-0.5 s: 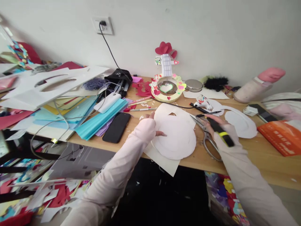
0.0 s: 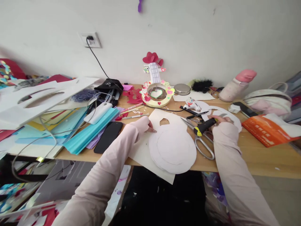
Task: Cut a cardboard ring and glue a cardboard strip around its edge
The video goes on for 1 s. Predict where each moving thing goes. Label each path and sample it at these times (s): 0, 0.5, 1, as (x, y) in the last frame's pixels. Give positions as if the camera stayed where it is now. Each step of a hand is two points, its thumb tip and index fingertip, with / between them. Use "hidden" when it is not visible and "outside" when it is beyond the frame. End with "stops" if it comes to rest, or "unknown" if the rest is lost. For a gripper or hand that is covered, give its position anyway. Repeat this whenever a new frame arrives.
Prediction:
yellow and black utility knife: (204, 127) (207, 125) (212, 122)
white cardboard disc: (173, 149) (171, 152) (171, 128)
left hand: (158, 134)/(152, 131) (164, 141)/(165, 131) (164, 120)/(163, 120)

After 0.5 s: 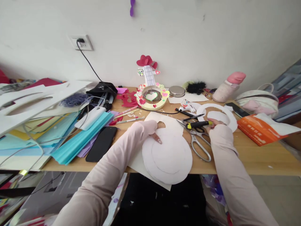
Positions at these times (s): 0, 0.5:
white cardboard disc: (167, 156) (167, 131)
left hand: (160, 144)/(161, 134) (159, 124)/(158, 123)

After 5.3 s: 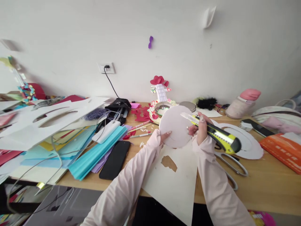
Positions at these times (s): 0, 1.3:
yellow and black utility knife: (215, 133) (211, 139)
left hand: (173, 132)/(174, 131) (180, 135)/(178, 133)
right hand: (198, 117)/(194, 116) (191, 118)/(192, 121)

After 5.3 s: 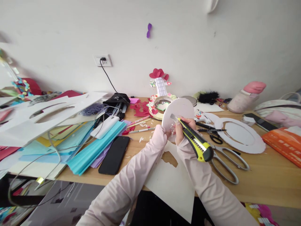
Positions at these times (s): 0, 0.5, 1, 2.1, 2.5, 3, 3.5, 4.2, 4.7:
yellow and black utility knife: (193, 139) (192, 142) (190, 145) (188, 143) (186, 146) (189, 147) (188, 144) (187, 146) (188, 149)
white cardboard disc: hidden hidden (178, 117) (178, 118) (177, 123) (178, 125) (178, 125) (178, 128) hidden

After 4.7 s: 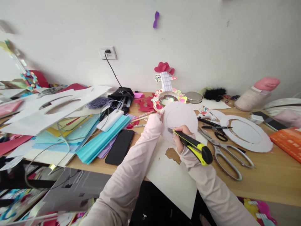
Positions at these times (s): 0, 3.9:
yellow and black utility knife: (193, 146) (198, 140)
right hand: (173, 133)/(173, 133) (181, 123)/(185, 124)

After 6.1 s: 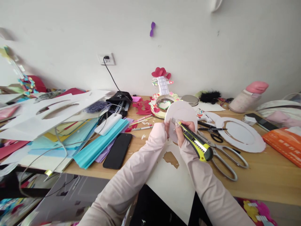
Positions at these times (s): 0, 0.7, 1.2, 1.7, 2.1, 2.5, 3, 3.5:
white cardboard disc: (181, 122) (180, 124) (182, 125) stops

